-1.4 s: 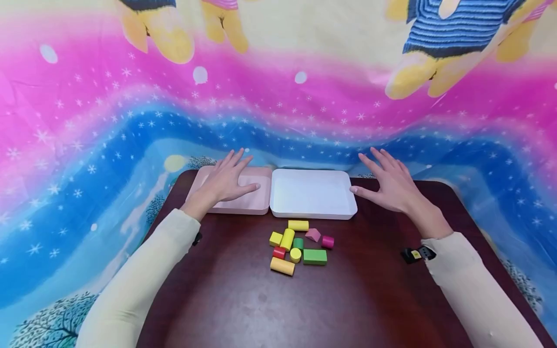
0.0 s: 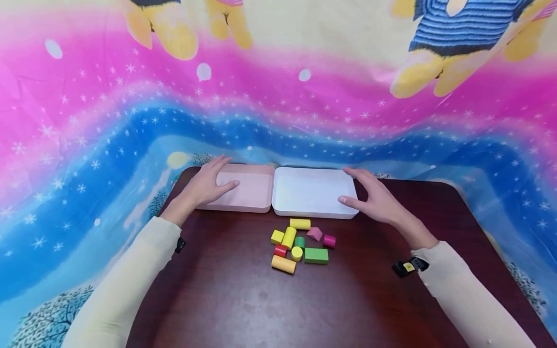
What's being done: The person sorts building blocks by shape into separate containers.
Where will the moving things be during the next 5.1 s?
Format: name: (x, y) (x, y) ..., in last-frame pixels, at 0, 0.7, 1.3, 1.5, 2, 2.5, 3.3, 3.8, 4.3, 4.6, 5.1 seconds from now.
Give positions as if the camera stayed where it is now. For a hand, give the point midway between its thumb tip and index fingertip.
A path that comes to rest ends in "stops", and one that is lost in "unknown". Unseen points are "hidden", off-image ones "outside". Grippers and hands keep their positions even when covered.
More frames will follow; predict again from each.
left hand: (237, 169) (219, 170) (203, 176) (200, 179) (196, 186) stops
right hand: (344, 184) (323, 200) (314, 213) (317, 219) (320, 227) (318, 230) stops

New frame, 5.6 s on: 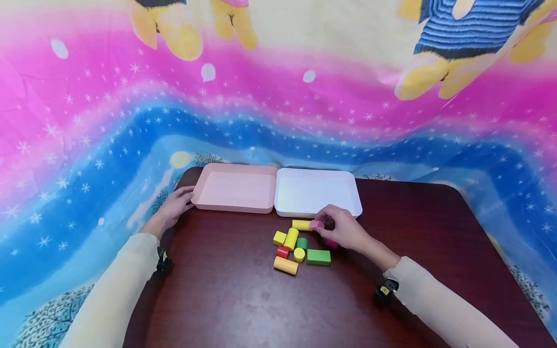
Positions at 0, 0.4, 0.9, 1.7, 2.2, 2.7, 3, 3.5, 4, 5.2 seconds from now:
light pink pentagonal block: (317, 225) (309, 221) (301, 214) (292, 210) (282, 204) (272, 199) (266, 199) (262, 202) stops
right hand: (318, 227) (310, 223) (303, 216) (293, 211) (284, 204) (273, 199) (268, 199) (263, 202) stops

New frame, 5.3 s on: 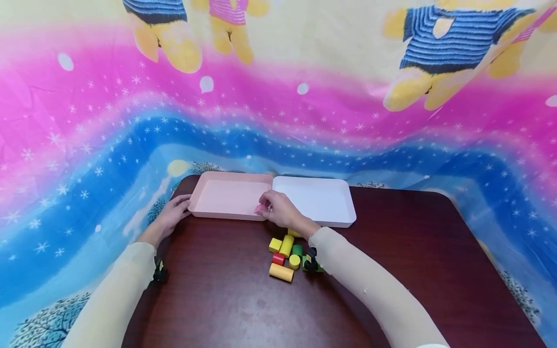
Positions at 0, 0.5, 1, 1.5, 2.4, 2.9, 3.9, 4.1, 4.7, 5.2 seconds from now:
right hand: (262, 209) (262, 208) (261, 208) (269, 208) (286, 217) (300, 222) (317, 231) (322, 234) (327, 243) (328, 245)

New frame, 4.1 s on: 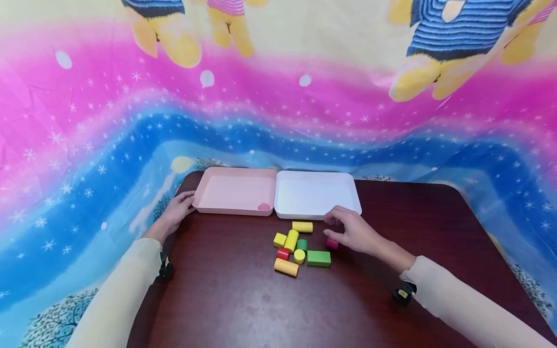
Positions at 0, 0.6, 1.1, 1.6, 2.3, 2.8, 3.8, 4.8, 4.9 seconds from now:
right hand: (327, 229) (332, 238) (333, 240) stops

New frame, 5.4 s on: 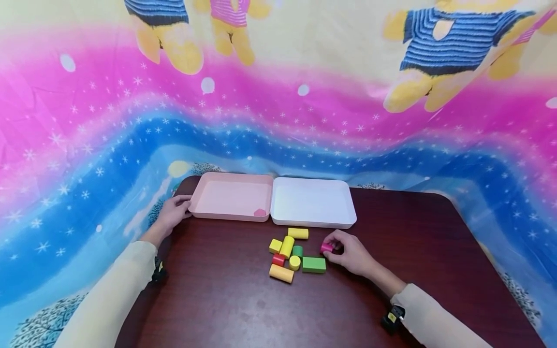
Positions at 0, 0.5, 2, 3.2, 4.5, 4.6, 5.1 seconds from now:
magenta cylinder block: (326, 247) (327, 247) (313, 232) (299, 224) (280, 210) (278, 209) (271, 206)
right hand: (327, 249) (327, 249) (313, 236) (300, 227) (281, 214) (280, 212) (273, 208)

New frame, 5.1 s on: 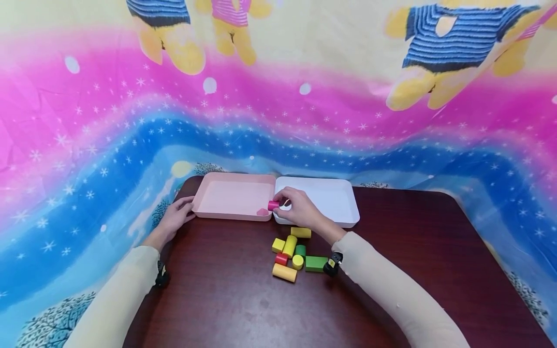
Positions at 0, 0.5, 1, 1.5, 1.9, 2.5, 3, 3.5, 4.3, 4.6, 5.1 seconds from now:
magenta cylinder block: (273, 206) (267, 203) (260, 199) (256, 203) (256, 207) (247, 210) stops
right hand: (275, 208) (269, 206) (262, 200) (259, 204) (258, 208) (262, 205) (265, 214) (278, 225) (296, 236) (300, 241) (300, 248)

